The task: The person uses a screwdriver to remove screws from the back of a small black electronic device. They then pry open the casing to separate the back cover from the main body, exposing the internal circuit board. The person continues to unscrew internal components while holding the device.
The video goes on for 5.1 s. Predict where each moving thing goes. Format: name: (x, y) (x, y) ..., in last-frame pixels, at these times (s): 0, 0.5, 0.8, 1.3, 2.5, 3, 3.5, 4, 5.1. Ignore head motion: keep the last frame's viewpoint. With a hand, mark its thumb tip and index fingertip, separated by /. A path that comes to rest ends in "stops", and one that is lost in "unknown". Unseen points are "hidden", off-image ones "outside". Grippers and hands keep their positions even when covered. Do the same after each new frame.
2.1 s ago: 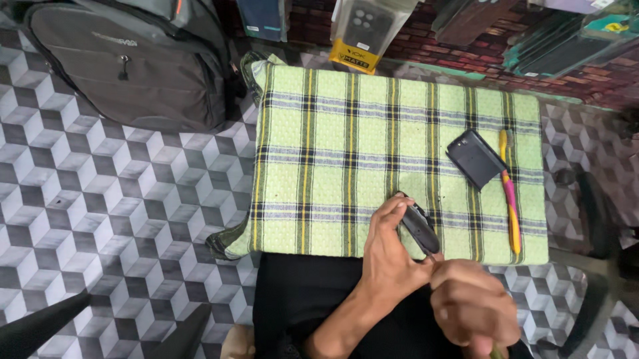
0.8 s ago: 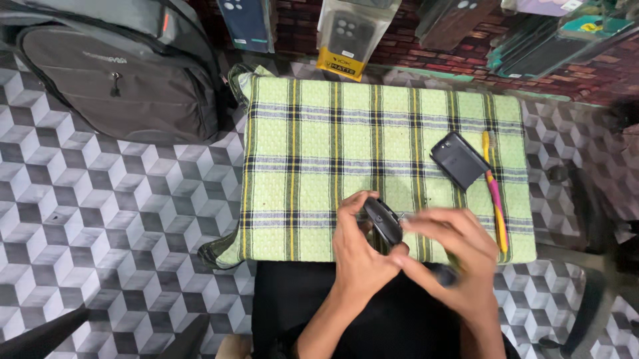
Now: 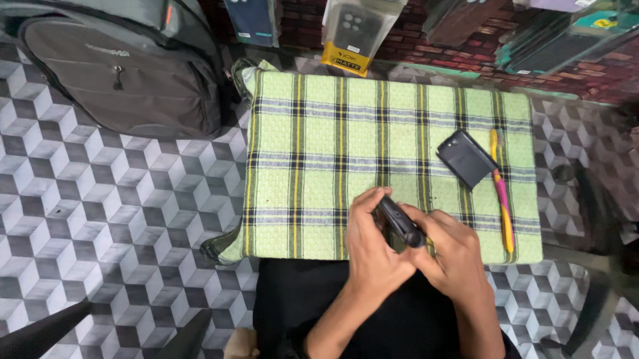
black phone body with blue circuit board: (397, 222) (397, 228) (373, 215) (377, 201) (353, 202) (378, 217) (368, 220) (369, 233) (373, 241)
black phone rear housing frame with white label: (404, 219) (405, 228) (387, 214) (388, 204) (353, 202) (379, 217) (369, 220) (370, 233) (374, 241)
black and lime green screwdriver: (430, 247) (508, 250) (427, 225) (407, 237) (416, 249) (425, 277) (420, 287) (488, 264) (481, 273)
left hand: (424, 227)/(379, 193) (396, 253)/(412, 184) (370, 201)/(395, 176) (380, 192)/(374, 150) (323, 171)/(342, 138) (356, 179)/(379, 151) (343, 183)/(368, 149) (347, 191)/(382, 157) (352, 198)/(393, 171)
right hand: (409, 239)/(405, 207) (553, 250)/(501, 241) (389, 256)/(413, 209) (395, 228)/(397, 207) (374, 253)/(393, 212) (401, 257)/(406, 232) (381, 275)/(388, 243) (547, 274)/(484, 252) (559, 297)/(491, 253)

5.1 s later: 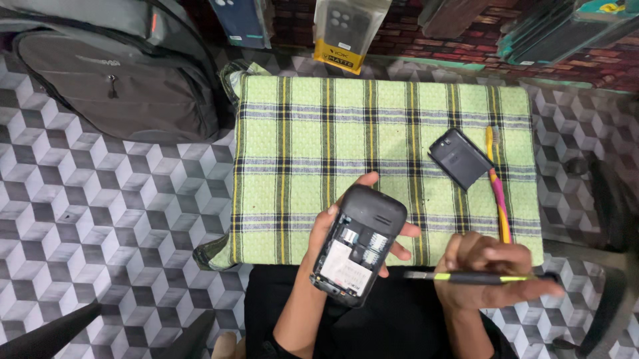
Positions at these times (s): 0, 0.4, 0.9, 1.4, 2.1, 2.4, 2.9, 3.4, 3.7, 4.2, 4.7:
black phone body with blue circuit board: (358, 245) (348, 240) (345, 242) (356, 248) (345, 237) (348, 240) (340, 255) (343, 253) (347, 250) (362, 217) (390, 221)
black phone rear housing frame with white label: (359, 245) (349, 240) (345, 242) (357, 248) (346, 237) (349, 240) (341, 255) (344, 253) (348, 250) (371, 215) (398, 221)
black and lime green screwdriver: (474, 277) (453, 284) (448, 295) (482, 250) (414, 264) (441, 269) (419, 260) (438, 277) (431, 274) (390, 273) (455, 230)
left hand: (336, 202)/(379, 173) (330, 195)/(367, 164) (331, 196)/(367, 170) (343, 201)/(384, 181) (322, 192)/(353, 162) (325, 195)/(361, 168) (320, 209)/(356, 183) (317, 210)/(353, 185) (322, 212)/(356, 176) (348, 195)/(358, 155) (394, 231)/(374, 163)
right hand: (558, 303)/(485, 256) (490, 308)/(444, 267) (475, 311)/(435, 273) (498, 230)/(452, 238) (417, 285)/(391, 260) (447, 272)/(422, 276) (453, 255)/(430, 284) (464, 277)/(426, 289) (461, 298)/(431, 283) (356, 269)/(376, 271) (399, 255)/(438, 225)

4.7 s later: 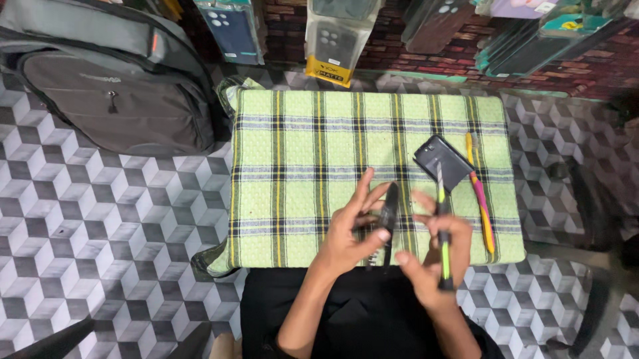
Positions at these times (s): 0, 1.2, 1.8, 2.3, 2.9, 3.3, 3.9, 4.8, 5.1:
black phone body with blue circuit board: (383, 223) (393, 217) (383, 219) (394, 215) (372, 216) (358, 210) stops
black phone rear housing frame with white label: (390, 223) (399, 214) (392, 216) (402, 211) (408, 222) (412, 220) (407, 223) (407, 204) (418, 188)
black and lime green screwdriver: (443, 229) (417, 211) (421, 217) (416, 219) (446, 208) (452, 212) (444, 210) (428, 201) (405, 199)
left hand: (387, 233)/(366, 170) (400, 225)/(387, 181) (394, 231)/(385, 186) (396, 226)/(387, 185) (363, 211)/(369, 175) (344, 196)/(356, 173) (353, 187)/(355, 183) (339, 176)/(366, 178) (357, 191)/(368, 174)
right hand: (392, 255)/(428, 225) (405, 203)/(416, 199) (384, 227)/(414, 212) (398, 223)/(417, 218) (434, 203)/(442, 206) (431, 198)/(447, 198) (423, 203)/(439, 199) (395, 199)/(414, 194) (369, 202)/(390, 193)

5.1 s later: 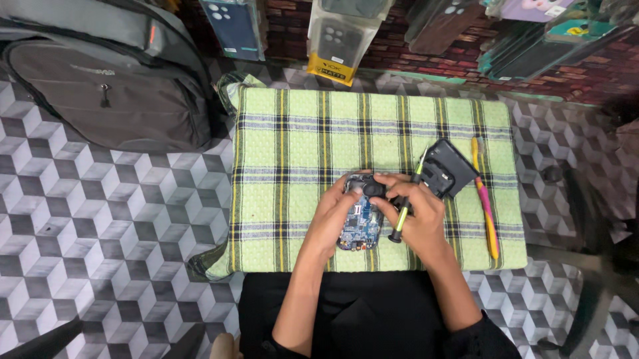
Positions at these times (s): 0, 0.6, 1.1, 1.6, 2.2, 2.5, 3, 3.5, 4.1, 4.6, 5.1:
black phone body with blue circuit board: (360, 212) (363, 216) (357, 204) (356, 198) (359, 202) (362, 203) (364, 199) (364, 198) (366, 199) (366, 201) (369, 206)
black and lime green screwdriver: (408, 199) (416, 196) (426, 203) (407, 192) (461, 260) (414, 226) (374, 233) (382, 236) (380, 229) (389, 233) (389, 231)
left hand: (360, 190)/(370, 173) (358, 204)/(373, 177) (348, 185)/(358, 165) (332, 173)/(353, 160) (350, 214)/(356, 163) (353, 217)/(351, 165) (352, 220)/(359, 168) (361, 196)/(360, 161) (356, 187)/(364, 163) (357, 187)/(364, 164) (363, 190)/(368, 166)
right hand: (371, 202)/(393, 194) (394, 187)/(407, 190) (425, 233)/(405, 197) (390, 224)/(386, 206) (449, 256)/(456, 240) (408, 227)/(410, 216) (356, 239)/(365, 222) (357, 237)/(361, 228) (362, 231)/(359, 217) (365, 233)/(368, 225) (368, 229)/(370, 218)

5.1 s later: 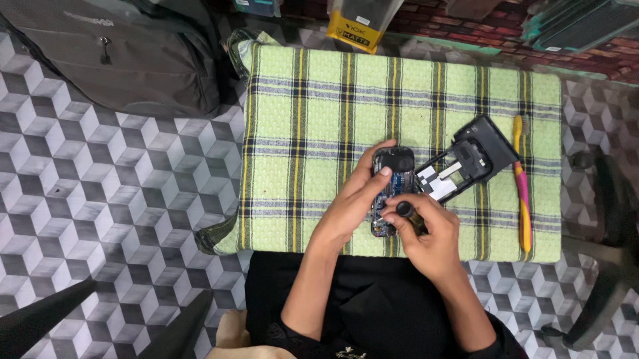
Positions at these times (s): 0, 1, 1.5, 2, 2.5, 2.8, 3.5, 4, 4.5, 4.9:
black phone body with blue circuit board: (392, 187) (382, 177) (378, 175) (390, 188) (393, 188) (398, 191) (400, 187) (393, 182) stops
black and lime green screwdriver: (412, 216) (392, 238) (403, 230) (414, 215) (413, 217) (406, 218) (407, 219) (417, 217) stops
left hand: (388, 170)/(394, 143) (375, 167)/(379, 130) (373, 186)/(374, 130) (394, 185)/(392, 141) (391, 171)/(392, 142) (390, 167)/(396, 145) (379, 200)/(391, 143) (380, 201)/(381, 140) (381, 201)/(381, 132) (382, 204)/(380, 135)
right hand: (389, 213)/(392, 201) (372, 239)/(376, 224) (379, 231)/(386, 216) (390, 208)/(397, 197) (383, 212)/(392, 199) (381, 211)/(390, 199) (383, 213)/(396, 196) (391, 212)/(404, 195) (390, 213)/(404, 188) (381, 218)/(406, 184)

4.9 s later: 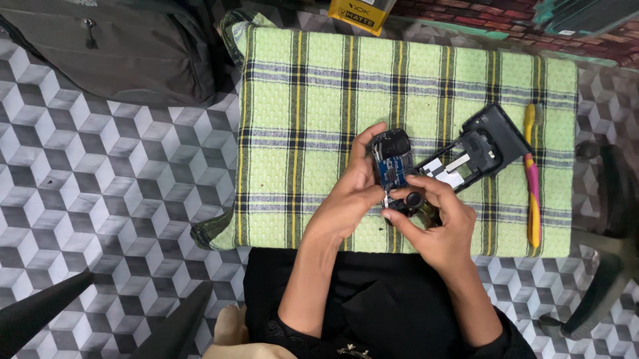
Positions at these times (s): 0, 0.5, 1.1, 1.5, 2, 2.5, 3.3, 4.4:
black phone body with blue circuit board: (393, 173) (395, 174) (396, 177) (395, 182) (389, 178) (386, 178) (383, 182) (386, 186)
black and lime green screwdriver: (421, 207) (419, 210) (420, 213) (424, 206) (469, 202) (469, 218) (438, 260) (410, 248)
left hand: (385, 197)/(383, 124) (383, 197)/(385, 125) (380, 196)/(386, 129) (385, 197)/(388, 126) (375, 197)/(376, 123) (383, 184)/(379, 125) (383, 175)/(379, 127) (391, 169)/(386, 129)
right hand: (383, 212)/(410, 176) (389, 210)/(417, 175) (401, 208)/(410, 179) (422, 214)/(424, 180) (455, 209)/(515, 192) (442, 218)/(522, 207) (402, 259)/(410, 235) (390, 230)/(397, 224)

